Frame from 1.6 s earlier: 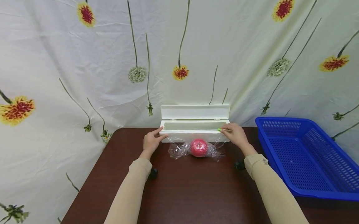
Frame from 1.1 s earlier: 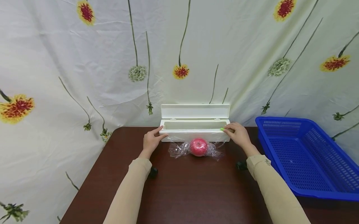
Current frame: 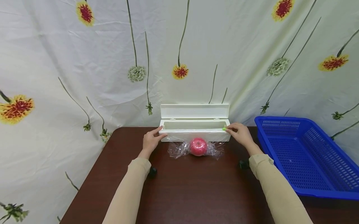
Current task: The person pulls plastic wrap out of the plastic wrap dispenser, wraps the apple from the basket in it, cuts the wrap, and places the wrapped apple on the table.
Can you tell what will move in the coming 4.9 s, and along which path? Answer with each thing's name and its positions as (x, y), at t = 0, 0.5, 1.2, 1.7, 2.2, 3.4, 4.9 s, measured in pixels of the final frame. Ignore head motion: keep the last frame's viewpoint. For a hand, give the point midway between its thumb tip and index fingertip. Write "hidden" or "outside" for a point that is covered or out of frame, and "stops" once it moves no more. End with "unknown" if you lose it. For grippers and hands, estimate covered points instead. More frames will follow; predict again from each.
left hand: (158, 130) (157, 130) (157, 130) (157, 130) (157, 130) (155, 131) (165, 145)
right hand: (218, 129) (219, 129) (222, 129) (223, 129) (223, 129) (224, 131) (213, 143)

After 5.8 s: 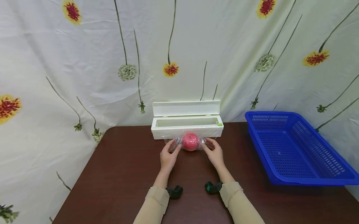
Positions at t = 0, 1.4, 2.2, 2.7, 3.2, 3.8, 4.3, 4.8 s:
red apple: (190, 142) (191, 146) (193, 150) stops
clear plastic wrap sheet: (181, 142) (188, 144) (189, 146) stops
left hand: (171, 142) (179, 146) (181, 152) stops
right hand: (196, 141) (191, 145) (192, 151) stops

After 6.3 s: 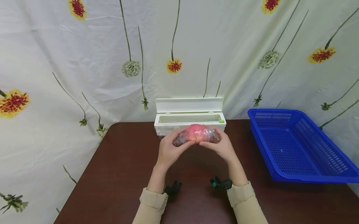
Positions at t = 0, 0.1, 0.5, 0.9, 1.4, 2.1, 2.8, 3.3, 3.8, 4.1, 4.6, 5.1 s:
red apple: (196, 133) (197, 132) (198, 131) (199, 132) (198, 135) (199, 135) (204, 136) (207, 136) (205, 136) (202, 137) (199, 137) (199, 138)
clear plastic wrap sheet: (194, 134) (195, 134) (196, 132) (196, 133) (195, 136) (192, 137) (193, 138) (194, 139) (194, 139) (192, 139) (194, 139) (204, 137)
left hand: (184, 135) (184, 135) (185, 134) (184, 134) (180, 139) (168, 134) (157, 131) (154, 129) (148, 128) (153, 126) (179, 128) (193, 132)
right hand: (196, 135) (197, 134) (199, 132) (197, 133) (196, 135) (198, 135) (203, 136) (206, 136) (205, 136) (202, 137) (197, 137) (194, 138)

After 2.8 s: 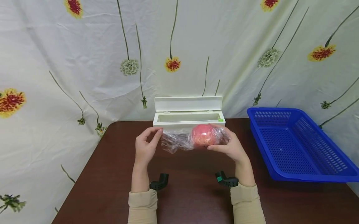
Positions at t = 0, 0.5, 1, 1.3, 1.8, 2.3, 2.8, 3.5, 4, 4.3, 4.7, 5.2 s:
red apple: (203, 135) (205, 136) (204, 135) (201, 136) (197, 137) (197, 137) (196, 138) (194, 140) (191, 141) (189, 142) stops
clear plastic wrap sheet: (191, 138) (193, 138) (192, 139) (190, 138) (192, 138) (203, 137) (203, 137) (200, 139) (198, 140) stops
left hand: (155, 130) (152, 128) (146, 127) (151, 125) (177, 127) (192, 132) (192, 132) (184, 130) (180, 131) (178, 130) stops
right hand: (202, 136) (204, 136) (203, 136) (201, 136) (196, 136) (192, 138) (191, 138) (190, 140) (189, 140) (189, 141) stops

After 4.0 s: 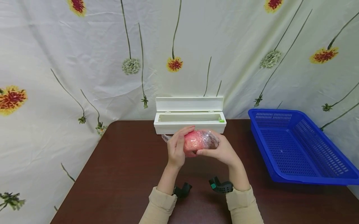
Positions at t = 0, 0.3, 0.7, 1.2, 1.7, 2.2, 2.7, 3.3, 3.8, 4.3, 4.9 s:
red apple: (192, 142) (191, 143) (190, 142) (189, 143) (185, 142) (183, 142) (184, 143) (183, 143) (184, 144) (182, 144) (191, 145)
clear plastic wrap sheet: (200, 141) (199, 141) (198, 141) (197, 141) (194, 139) (192, 139) (194, 139) (196, 140) (197, 140) (196, 139) (200, 143)
left hand: (182, 131) (180, 130) (178, 130) (177, 130) (173, 129) (171, 128) (173, 129) (172, 130) (173, 130) (171, 129) (179, 131)
right hand: (191, 141) (190, 142) (189, 141) (187, 142) (191, 138) (198, 134) (201, 132) (210, 127) (214, 126) (217, 123) (207, 124)

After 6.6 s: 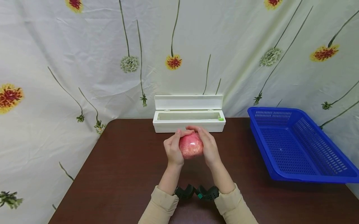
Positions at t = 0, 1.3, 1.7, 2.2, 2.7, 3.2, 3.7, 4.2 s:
red apple: (191, 145) (199, 143) (200, 143) (198, 139) stops
clear plastic wrap sheet: (192, 144) (199, 143) (200, 143) (199, 144) (200, 145) (198, 144) (196, 141) (198, 138)
left hand: (178, 131) (192, 133) (197, 142) (190, 132) (183, 128) (185, 130) (189, 130) (188, 128)
right hand: (186, 128) (196, 123) (199, 122) (199, 121) (194, 125) (191, 128) (191, 125) (197, 120)

